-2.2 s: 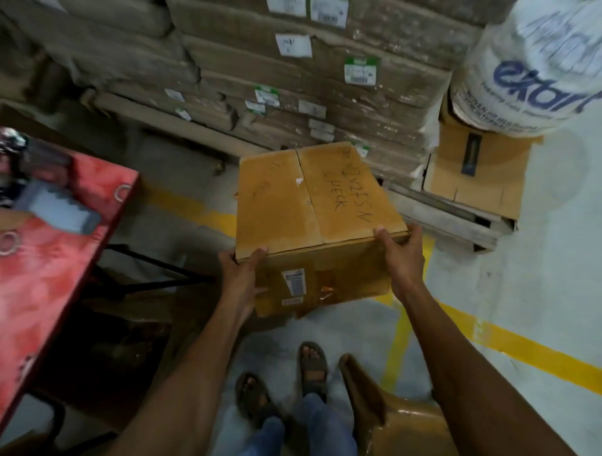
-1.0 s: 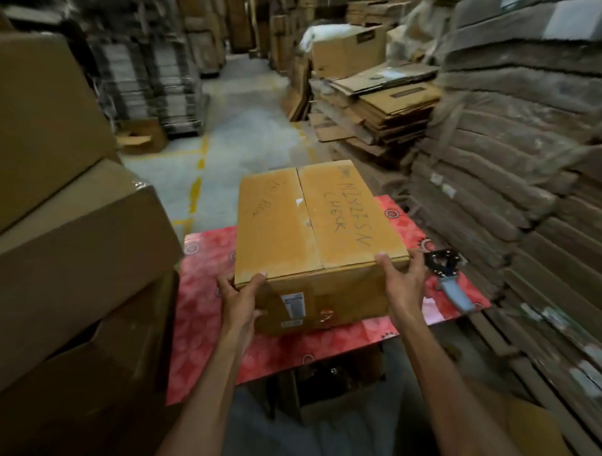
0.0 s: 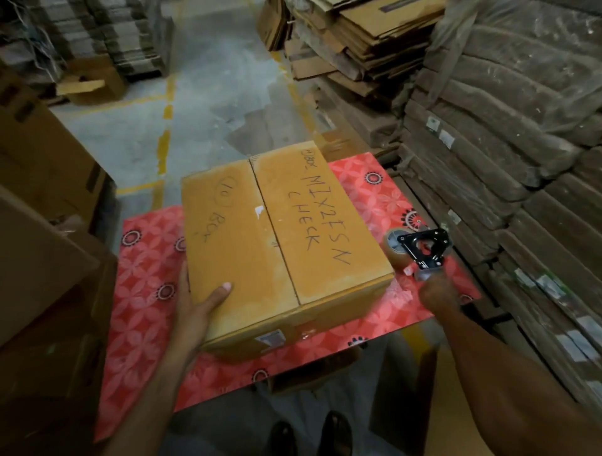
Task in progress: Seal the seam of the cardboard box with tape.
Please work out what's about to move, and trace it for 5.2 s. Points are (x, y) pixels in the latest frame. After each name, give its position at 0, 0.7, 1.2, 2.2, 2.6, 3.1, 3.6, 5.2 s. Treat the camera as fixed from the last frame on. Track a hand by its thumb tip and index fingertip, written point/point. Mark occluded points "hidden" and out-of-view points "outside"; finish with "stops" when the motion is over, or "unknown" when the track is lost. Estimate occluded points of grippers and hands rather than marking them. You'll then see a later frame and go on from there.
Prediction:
cardboard box with handwriting: (277, 246) (309, 242) (316, 256) (316, 256) (316, 256) (316, 256) (304, 251) hidden
handheld tape dispenser: (420, 249) (328, 115) (255, 159) (279, 163) (273, 163) (276, 168) (270, 168) (300, 210)
left hand: (227, 284)/(195, 256) (245, 256)/(234, 238) (212, 181)/(217, 187) (238, 150)/(238, 157) (241, 147)/(241, 154) (246, 151)/(247, 161) (257, 158)/(256, 169) unknown
right hand: (423, 285)/(427, 287) (319, 178)/(321, 176) (248, 227)/(245, 223) (269, 212)/(282, 216) (270, 203)/(278, 213) (274, 211)/(279, 221) (275, 212)/(275, 216) (313, 262)/(316, 273)

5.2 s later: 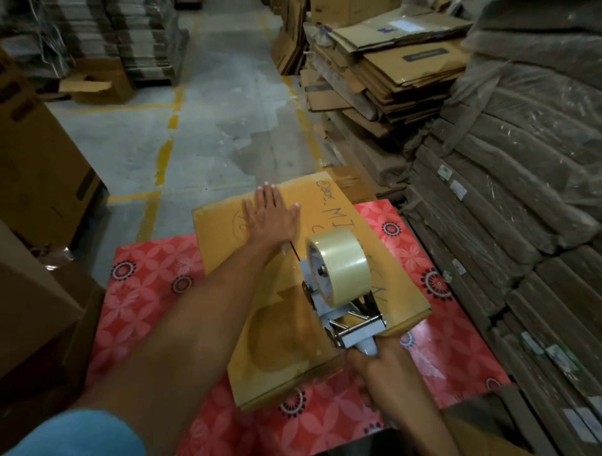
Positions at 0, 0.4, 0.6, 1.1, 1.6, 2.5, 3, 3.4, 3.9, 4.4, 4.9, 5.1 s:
cardboard box with handwriting: hidden (292, 266) (289, 256) (293, 258) (283, 254) (275, 244) (277, 241) (279, 235) (281, 246) (280, 240) stops
handheld tape dispenser: (340, 293) (327, 272) (322, 258) (364, 347) (359, 333) (338, 319) (426, 326) (435, 332) (440, 336) stops
right hand: (350, 356)/(357, 375) (332, 325)/(341, 344) (327, 317)/(336, 335) outside (359, 409)/(365, 419) (331, 396)/(335, 399) (407, 369)/(409, 375) (421, 367)/(431, 375) (329, 255)/(324, 244) (256, 195)/(259, 183) (264, 231)/(273, 209) (267, 242)/(278, 218)

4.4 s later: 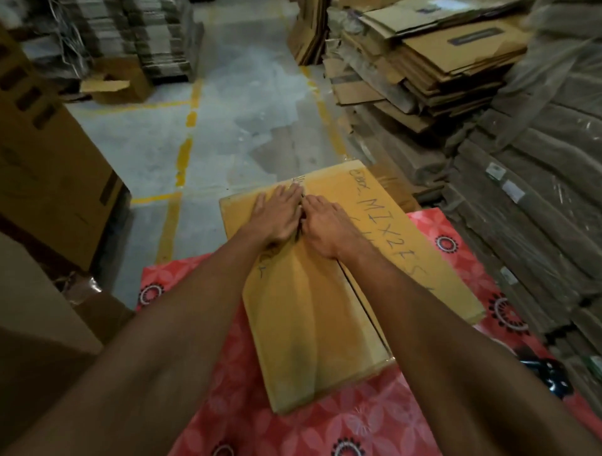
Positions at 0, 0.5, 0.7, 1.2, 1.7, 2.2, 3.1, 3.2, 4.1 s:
cardboard box with handwriting: (334, 273) (334, 271) (335, 273) (338, 282) (319, 293) (286, 374) (307, 365) (312, 365) (322, 360)
handheld tape dispenser: (546, 376) (546, 376) (546, 376) (546, 376) (546, 376) (546, 376) (519, 380) (517, 379) (519, 233)
left hand: (301, 205)/(301, 185) (301, 201)/(300, 180) (314, 219)/(312, 196) (330, 274)/(331, 244) (324, 302)/(303, 263) (386, 412)/(361, 344) (477, 362)/(434, 297) (484, 359)/(436, 295) (435, 229)/(460, 280)
right hand: (304, 218)/(304, 200) (321, 267)/(327, 236) (328, 284)/(334, 249) (359, 356)/(362, 309) (371, 382)/(390, 336) (425, 363)/(417, 319) (528, 442)/(563, 438) (532, 440)/(549, 441) (526, 357)/(541, 351)

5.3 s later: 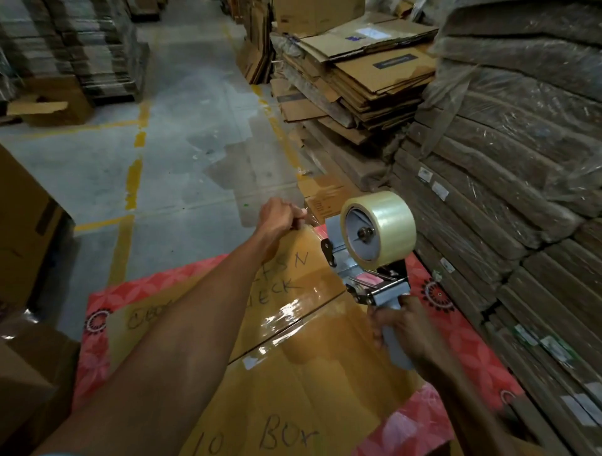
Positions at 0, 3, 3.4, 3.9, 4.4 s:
cardboard box with handwriting: (268, 353) (248, 333) (254, 336) (257, 340) (262, 343)
handheld tape dispenser: (372, 256) (423, 311) (460, 355) (448, 360) (449, 364)
left hand: (304, 210)/(303, 218) (365, 283)/(365, 276) (388, 290)/(374, 298) (393, 289)/(378, 299) (403, 317)/(390, 313)
right hand: (372, 321)/(376, 333) (453, 390)/(463, 397) (495, 434)/(488, 447) (471, 455)/(477, 455) outside/(449, 454)

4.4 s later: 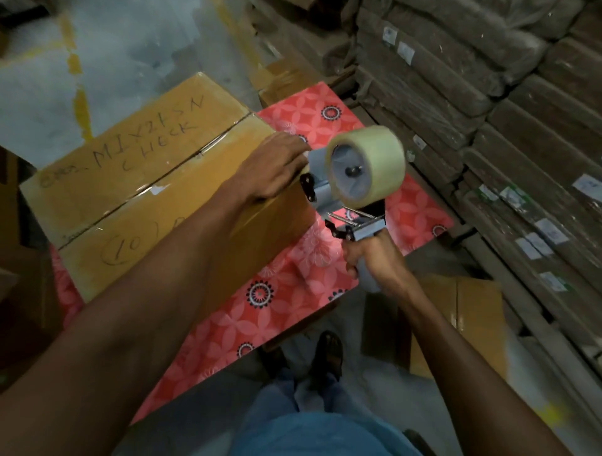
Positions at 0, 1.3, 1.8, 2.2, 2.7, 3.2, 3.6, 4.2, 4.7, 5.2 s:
cardboard box with handwriting: (169, 197) (189, 215) (200, 222) (200, 214) (191, 210) (204, 206) (194, 187) (172, 235) (191, 250) (191, 241)
handheld tape dispenser: (356, 190) (370, 185) (370, 185) (370, 185) (370, 185) (370, 185) (370, 185) (370, 185) (370, 185) (366, 188)
left hand: (308, 154)/(304, 159) (210, 113)/(199, 101) (193, 83)/(194, 63) (196, 84)/(194, 65) (239, 113)/(239, 89) (102, 145)/(85, 134) (94, 207)/(58, 197) (151, 267)/(141, 288) (244, 232)/(228, 194) (269, 198)/(254, 155)
right hand: (350, 260)/(351, 259) (242, 128)/(232, 120) (198, 97)/(201, 74) (234, 136)/(242, 108) (271, 174)/(282, 143) (220, 196)/(282, 169) (212, 146)/(228, 140) (203, 302)/(206, 254) (310, 271)/(274, 253) (364, 232)/(377, 229)

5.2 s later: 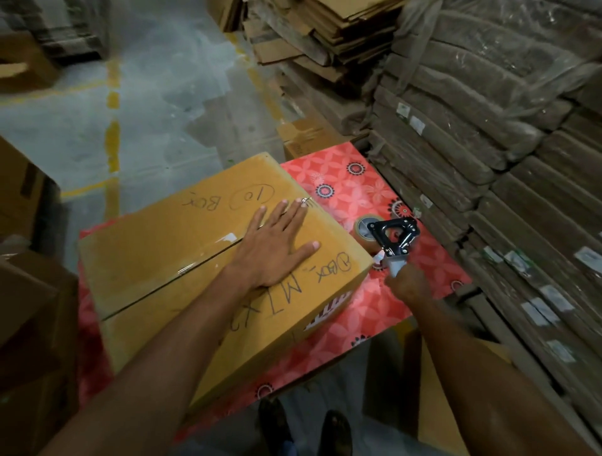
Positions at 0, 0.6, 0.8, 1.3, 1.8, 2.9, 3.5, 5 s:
cardboard box with handwriting: (221, 273) (243, 266) (250, 265) stops
handheld tape dispenser: (388, 240) (415, 139) (381, 134) (334, 163) (341, 153) (327, 130) (320, 153) (321, 160)
left hand: (316, 240)/(303, 201) (330, 204)/(321, 193) (292, 125)/(313, 161) (285, 178)/(291, 182) (253, 147)/(257, 145) (275, 151)/(275, 136) (245, 131)/(252, 129) (269, 148)/(270, 152)
right hand: (387, 281)/(399, 280) (386, 196)/(382, 198) (351, 209)/(352, 197) (324, 222)/(324, 213) (337, 202)/(336, 199) (320, 175)/(322, 175) (319, 195)/(326, 199) (323, 206)/(326, 209)

